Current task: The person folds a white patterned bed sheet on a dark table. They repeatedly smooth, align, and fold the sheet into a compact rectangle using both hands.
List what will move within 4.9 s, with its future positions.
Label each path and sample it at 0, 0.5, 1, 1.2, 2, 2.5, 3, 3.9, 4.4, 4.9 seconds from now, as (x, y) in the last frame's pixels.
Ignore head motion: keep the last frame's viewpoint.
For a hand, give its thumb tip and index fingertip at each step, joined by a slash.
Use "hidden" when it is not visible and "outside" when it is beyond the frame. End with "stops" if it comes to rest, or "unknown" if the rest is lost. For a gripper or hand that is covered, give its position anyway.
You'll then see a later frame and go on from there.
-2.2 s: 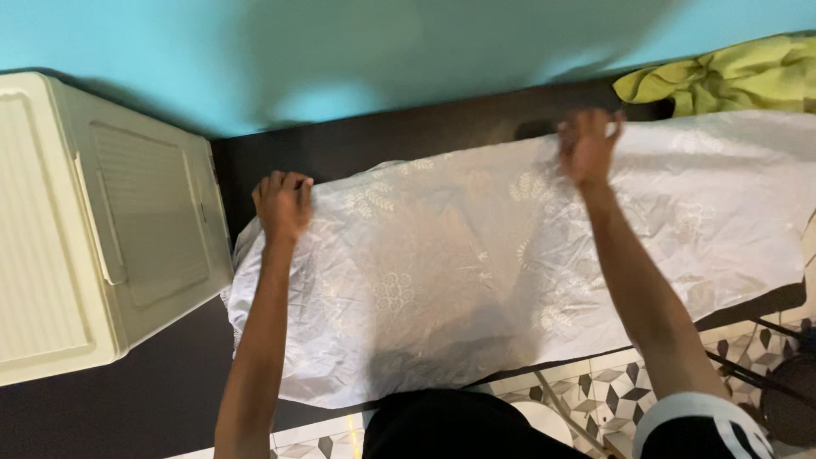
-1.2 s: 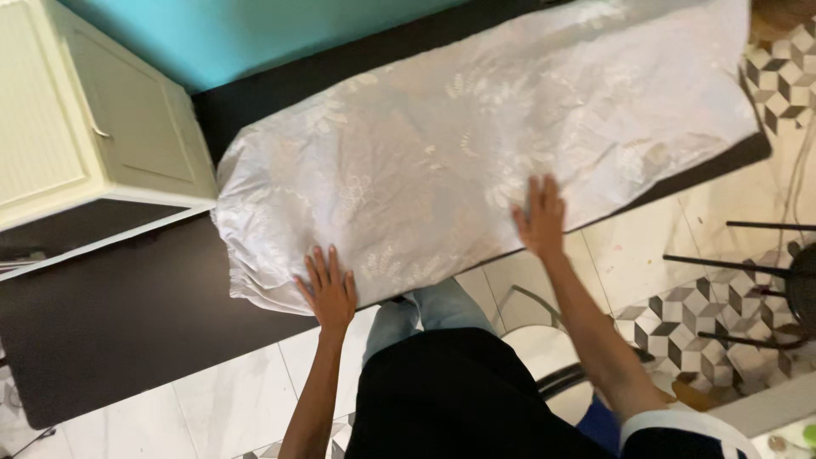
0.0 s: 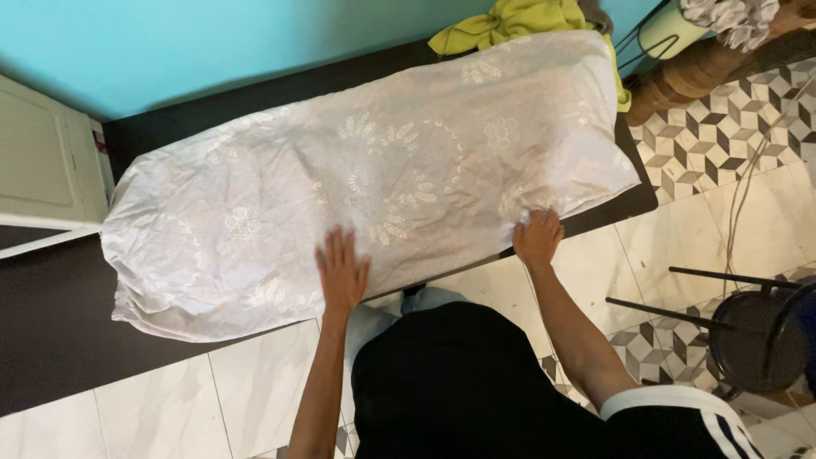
white patterned bed sheet: (376, 185) (384, 185) (395, 183) (399, 181) (412, 181) (417, 177) (424, 173) (432, 160) (441, 153) (462, 146)
left hand: (364, 259)/(344, 232) (376, 256)/(358, 228) (402, 242)/(392, 213) (447, 236)/(440, 207) (528, 248)/(524, 237) (514, 247)/(512, 244) (512, 251)/(511, 248) (551, 96)/(550, 73) (580, 45)/(554, 42) (629, 38)/(600, 47)
right hand: (518, 223)/(534, 210) (535, 228)/(546, 217) (571, 209)/(580, 203) (600, 197)/(605, 191) (642, 171)/(633, 174) (654, 164)/(638, 176) (658, 173)/(642, 170) (657, 190)/(651, 188) (654, 177)/(634, 179) (656, 175)/(640, 176)

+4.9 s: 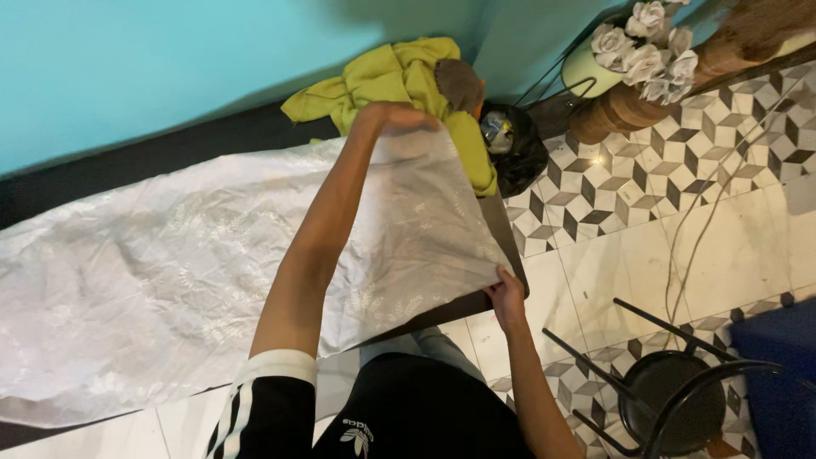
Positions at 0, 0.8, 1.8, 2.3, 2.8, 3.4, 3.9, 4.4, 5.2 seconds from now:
white patterned bed sheet: (242, 270) (233, 270) (237, 280) (232, 281) (222, 283) (214, 275) (223, 272) (240, 258) (255, 241)
left hand: (437, 127)/(426, 124) (383, 162)/(366, 135) (399, 191)/(401, 187) (383, 200)/(382, 187) (336, 200)/(335, 189) (367, 177)/(347, 136) (432, 138)/(419, 134) (441, 97)/(429, 101) (455, 98)/(447, 93)
right hand: (502, 267)/(490, 263) (501, 264)/(491, 261) (499, 267)/(492, 266) (499, 277)/(492, 276) (523, 264)/(518, 265) (446, 156)/(455, 138) (450, 165)/(451, 164) (477, 223)/(481, 230) (508, 249)/(506, 254)

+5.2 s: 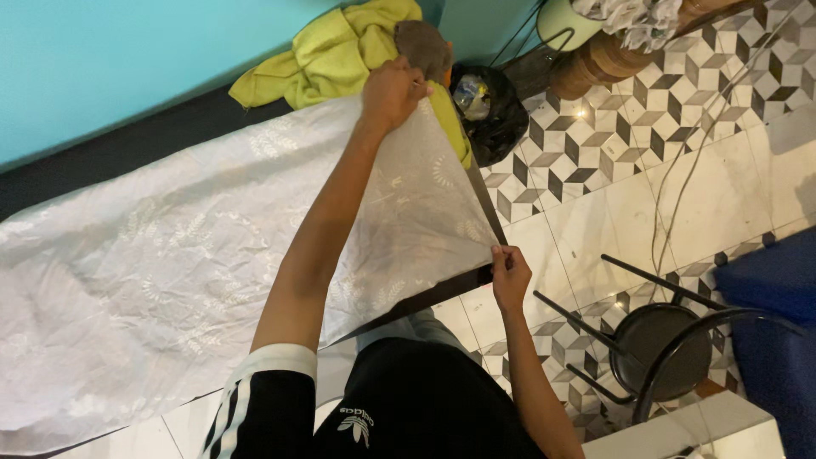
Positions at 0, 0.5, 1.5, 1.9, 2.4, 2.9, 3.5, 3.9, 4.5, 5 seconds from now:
white patterned bed sheet: (229, 261) (233, 268) (184, 288) (150, 308) (158, 295) (164, 294) (157, 304) (148, 294) (138, 312) (137, 309)
left hand: (430, 91)/(422, 86) (432, 185)/(429, 150) (250, 349)/(220, 335) (199, 368)/(158, 355) (126, 386)/(90, 374) (82, 392)/(46, 395) (93, 374)/(59, 369) (68, 415)/(31, 431) (111, 365)/(73, 352) (22, 436)/outside
right hand: (496, 246)/(495, 251) (501, 240)/(510, 233) (416, 245)/(437, 214) (319, 304)/(317, 276) (256, 338)/(256, 305) (263, 292)/(282, 269) (156, 347)/(148, 314) (158, 345)/(150, 312) (171, 346)/(164, 312) (175, 320)/(178, 290)

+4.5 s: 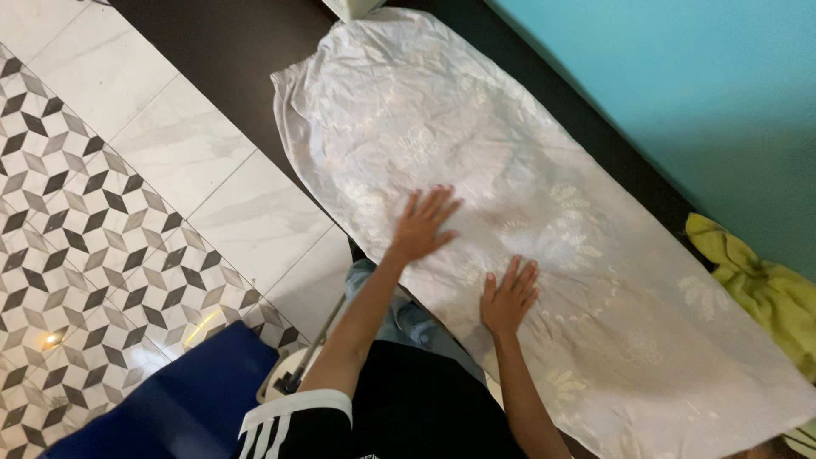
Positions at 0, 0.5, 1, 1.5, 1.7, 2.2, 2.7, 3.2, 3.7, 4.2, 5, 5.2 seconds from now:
white patterned bed sheet: (529, 249) (548, 259) (534, 251) (529, 236) (535, 232) (544, 212) (549, 199) (558, 187) (553, 196) (549, 202) (536, 206) (532, 212)
left hand: (455, 232)/(459, 199) (325, 156)/(309, 131) (400, 133)/(394, 87) (390, 145)/(383, 105) (387, 151)/(378, 112) (460, 134)/(464, 97) (464, 60)/(461, 23) (517, 52)/(524, 30) (522, 39)/(507, 45) (499, 40)/(495, 41) (555, 97)/(547, 89) (552, 93)/(535, 94)
right hand: (490, 276)/(519, 258) (514, 270)/(543, 263) (478, 209)/(518, 202) (484, 217)/(529, 214) (496, 216)/(535, 211) (482, 136)/(507, 113) (612, 165)/(639, 162) (546, 95)/(567, 75) (562, 83)/(570, 91) (586, 108)/(594, 121) (617, 155)/(621, 161) (613, 158)/(621, 165)

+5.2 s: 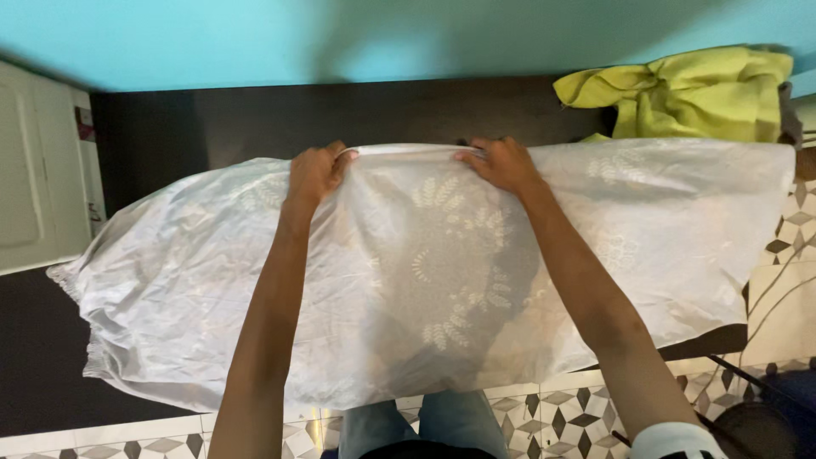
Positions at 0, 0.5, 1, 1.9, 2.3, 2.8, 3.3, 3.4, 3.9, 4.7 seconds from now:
white patterned bed sheet: (440, 270) (440, 266) (444, 272) (466, 257) (479, 255) (506, 265) (496, 263) (486, 261) (470, 262) (507, 274)
left hand: (353, 154)/(340, 162) (377, 147)/(368, 147) (412, 149)/(407, 150) (586, 205)/(593, 165) (613, 174)/(621, 129) (687, 197)/(691, 180) (701, 210)/(719, 176) (675, 196)/(691, 170) (643, 191)/(658, 173) (768, 226)/(786, 202)
right hand: (460, 160)/(474, 149) (582, 158)/(598, 149) (681, 137)/(691, 134) (793, 151)/(796, 128) (795, 168)/(807, 158) (786, 226)/(808, 219) (784, 232)/(792, 226) (784, 229)/(794, 222) (753, 233)/(761, 224) (758, 211)/(766, 203)

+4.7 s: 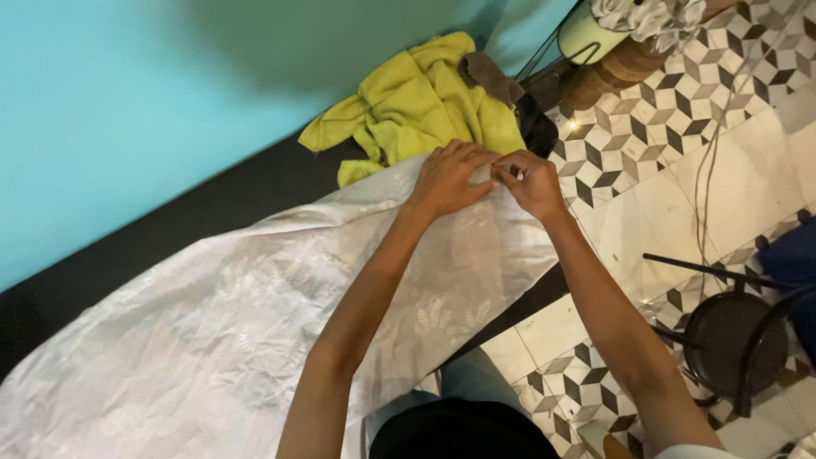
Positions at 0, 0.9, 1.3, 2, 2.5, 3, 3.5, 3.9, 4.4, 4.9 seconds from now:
white patterned bed sheet: (287, 338) (328, 324) (326, 322) (323, 297) (327, 297) (316, 313) (283, 311) (281, 307) (265, 314) (215, 351)
left hand: (491, 185)/(493, 160) (472, 152)/(465, 149) (472, 110)/(463, 105) (487, 103)/(482, 104) (516, 189)/(515, 158) (506, 314)/(499, 283) (302, 349)/(271, 334) (250, 390)/(210, 399) (306, 364)/(276, 349) outside
right hand: (496, 171)/(496, 161) (509, 161)/(504, 150) (509, 121)/(509, 126) (551, 191)/(551, 186) (572, 235)/(579, 234) (491, 271)/(495, 241) (510, 258)/(528, 227) (465, 272)/(478, 242) (381, 334)/(375, 301) (419, 306)/(430, 273)

